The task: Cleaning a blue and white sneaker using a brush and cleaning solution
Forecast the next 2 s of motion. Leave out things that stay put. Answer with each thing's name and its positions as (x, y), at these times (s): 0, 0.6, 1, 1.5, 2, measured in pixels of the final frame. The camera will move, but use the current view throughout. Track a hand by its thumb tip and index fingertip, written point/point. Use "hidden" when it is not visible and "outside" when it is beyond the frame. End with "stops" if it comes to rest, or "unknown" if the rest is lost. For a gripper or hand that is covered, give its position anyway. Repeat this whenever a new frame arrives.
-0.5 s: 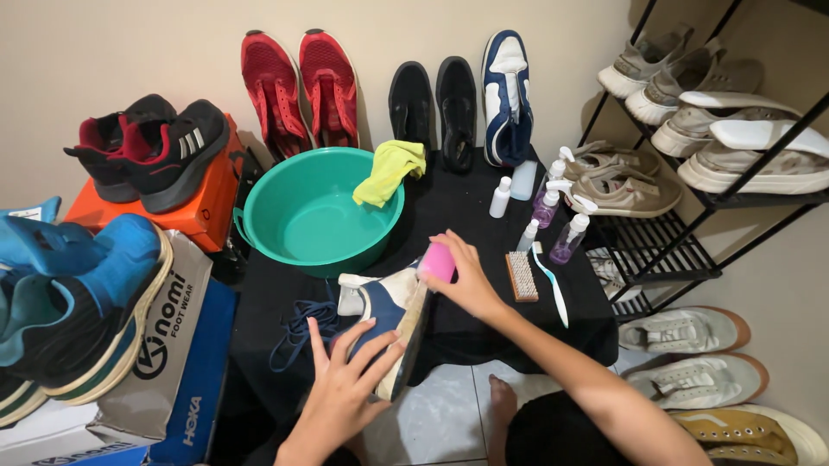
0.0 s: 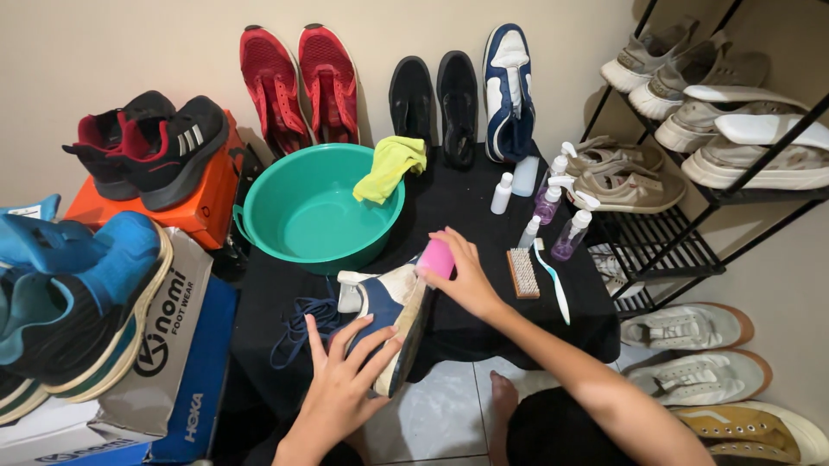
right hand: (424, 275)/(434, 235) (422, 295)/(423, 240) (419, 293)/(423, 243) (423, 289)/(428, 238) (424, 287)/(430, 241)

